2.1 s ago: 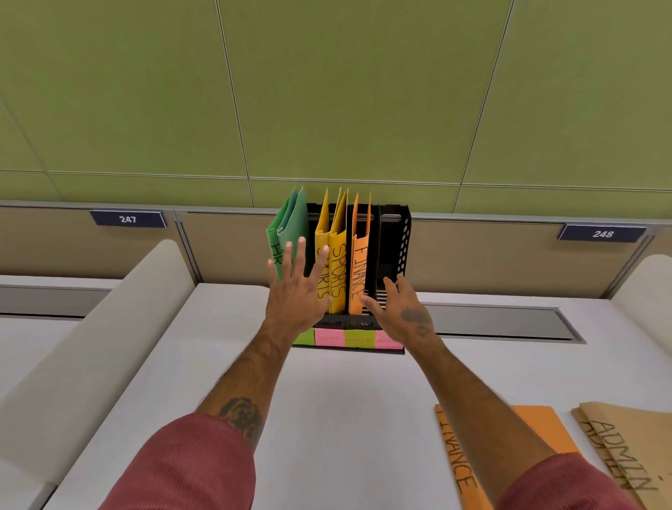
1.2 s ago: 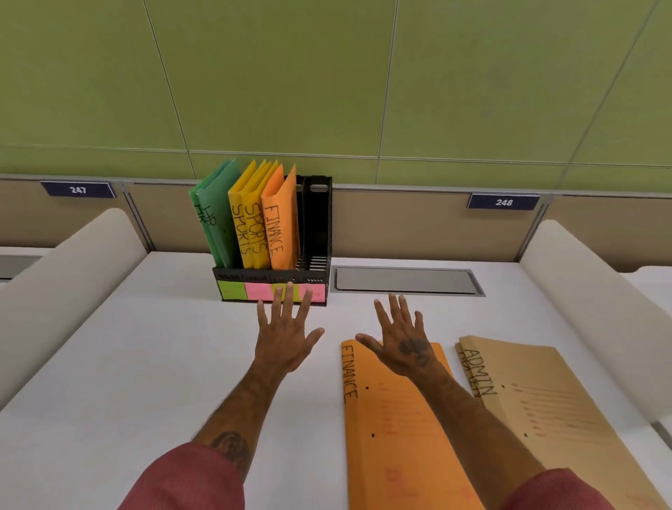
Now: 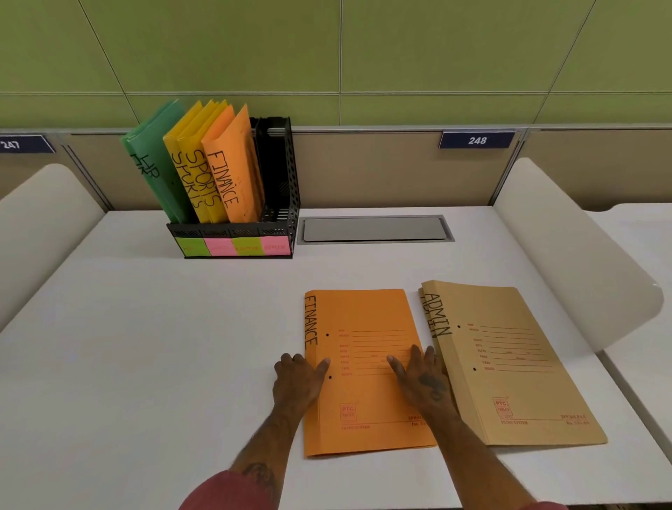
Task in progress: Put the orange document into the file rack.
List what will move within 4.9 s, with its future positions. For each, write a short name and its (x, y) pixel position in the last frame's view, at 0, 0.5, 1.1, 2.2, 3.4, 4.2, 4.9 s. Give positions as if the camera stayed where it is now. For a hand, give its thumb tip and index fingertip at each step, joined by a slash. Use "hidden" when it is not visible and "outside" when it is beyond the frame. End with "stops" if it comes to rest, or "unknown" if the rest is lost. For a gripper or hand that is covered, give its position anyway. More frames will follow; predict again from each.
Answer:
orange FINANCE folder: (363, 368) (364, 368) (356, 356) (297, 203) (222, 133) (235, 152) (233, 164)
left hand: (327, 358)/(302, 363) (334, 360)/(311, 362) (332, 349)/(311, 340) (296, 265)/(272, 232) (201, 171)/(189, 122) (197, 170)/(192, 129) (196, 170)/(192, 129)
right hand: (391, 358)/(415, 349) (391, 338)/(412, 340) (376, 327)/(398, 323) (279, 156)/(290, 170) (196, 62)/(196, 73) (208, 116)/(215, 128) (201, 126)/(219, 161)

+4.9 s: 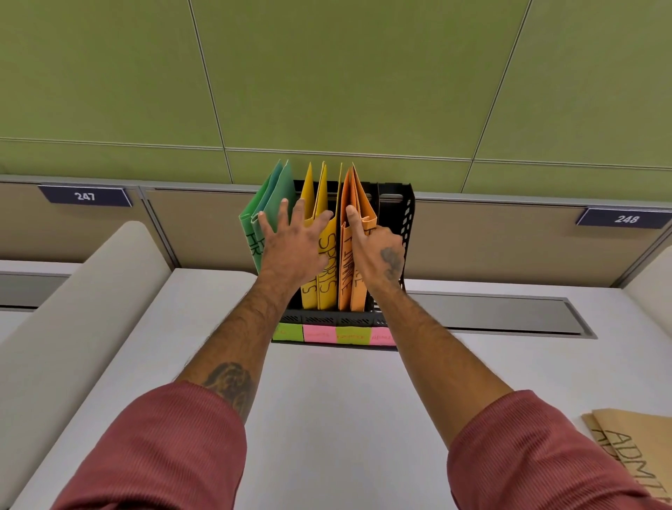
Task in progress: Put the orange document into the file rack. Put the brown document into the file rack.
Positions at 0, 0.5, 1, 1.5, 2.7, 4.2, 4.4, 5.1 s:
brown ADMIN folder: (638, 447) (638, 447) (638, 447) (638, 447) (638, 447) (604, 496) (607, 493) (532, 374)
left hand: (325, 256)/(328, 207) (328, 271)/(316, 218) (349, 359)/(322, 307) (454, 437)/(411, 367) outside/(643, 459) outside outside outside
right hand: (350, 210)/(357, 248) (373, 251)/(393, 247) (389, 381)/(404, 328) (504, 468)/(483, 385) outside outside outside outside

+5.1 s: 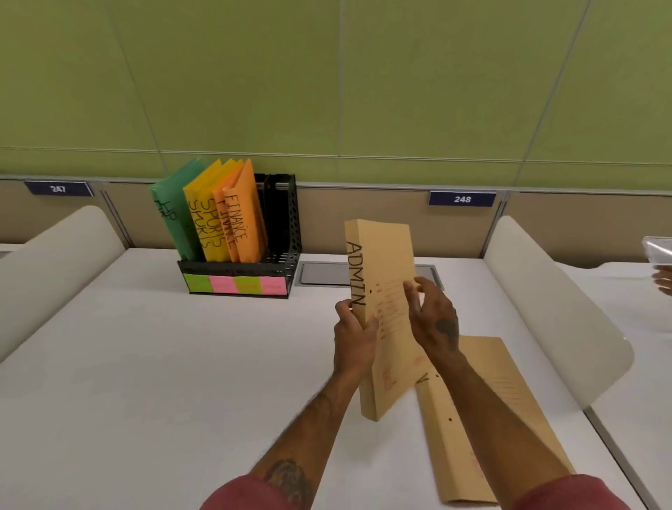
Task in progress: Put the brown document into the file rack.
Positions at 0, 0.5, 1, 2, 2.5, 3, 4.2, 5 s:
brown ADMIN folder: (384, 313) (305, 269) (279, 223) (249, 182) (254, 184) (257, 194) (264, 214) (264, 214)
left hand: (375, 310)/(358, 303) (301, 316)/(283, 301) (282, 275)/(262, 251) (226, 226)/(225, 180) (225, 225)/(224, 182) (226, 225)/(225, 182) (225, 232)/(217, 189) (238, 319)/(231, 292)
right hand: (408, 282)/(414, 279) (291, 249)/(304, 262) (272, 196)/(278, 211) (240, 172)/(242, 180) (241, 170)/(248, 177) (245, 184)/(250, 191) (242, 227)/(267, 225) (272, 322)/(296, 299)

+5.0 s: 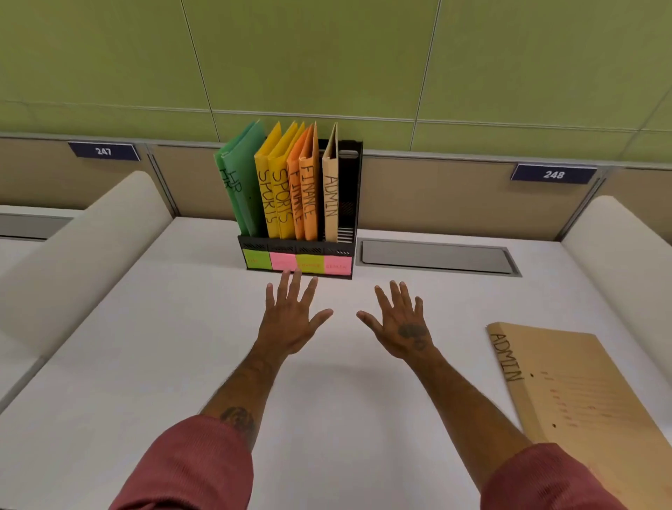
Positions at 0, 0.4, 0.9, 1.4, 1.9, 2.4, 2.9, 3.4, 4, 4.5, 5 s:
brown ADMIN folder: (578, 405) (578, 405) (578, 405) (578, 405) (536, 415) (528, 420) (502, 384) (439, 308) (360, 253) (358, 230) (372, 183)
left hand: (328, 309)/(312, 276) (353, 344)/(334, 307) (415, 352)/(396, 313) (504, 380)/(471, 350) (556, 410)/(516, 384) (571, 424)/(539, 404) (546, 389)/(515, 364) (481, 332)/(455, 320) (357, 340)/(337, 322) (355, 313)/(323, 270) (324, 237)/(302, 187)
right hand: (363, 313)/(380, 286) (388, 349)/(407, 321) (458, 360)/(477, 338) (556, 385)/(566, 367) (614, 410)/(628, 406) (613, 395)/(629, 401) (566, 380)/(570, 373) (493, 298)/(493, 275) (354, 246)/(366, 245) (334, 217)/(344, 234) (369, 151)/(374, 170)

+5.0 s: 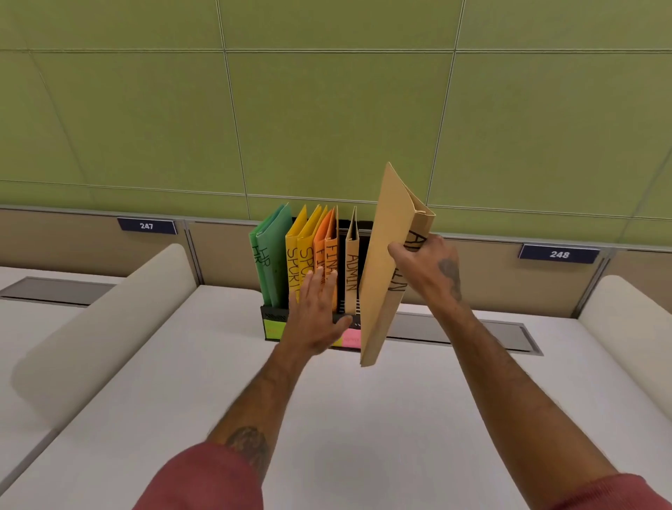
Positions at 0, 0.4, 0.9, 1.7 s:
brown ADMIN folder: (392, 263) (381, 219) (364, 225) (364, 253)
left hand: (351, 314)/(331, 268) (350, 280)/(352, 234) (340, 278)/(349, 232) (336, 277)/(343, 234)
right hand: (395, 242)/(401, 259) (384, 217)/(390, 232) (362, 227)/(366, 236) (355, 252)/(364, 266)

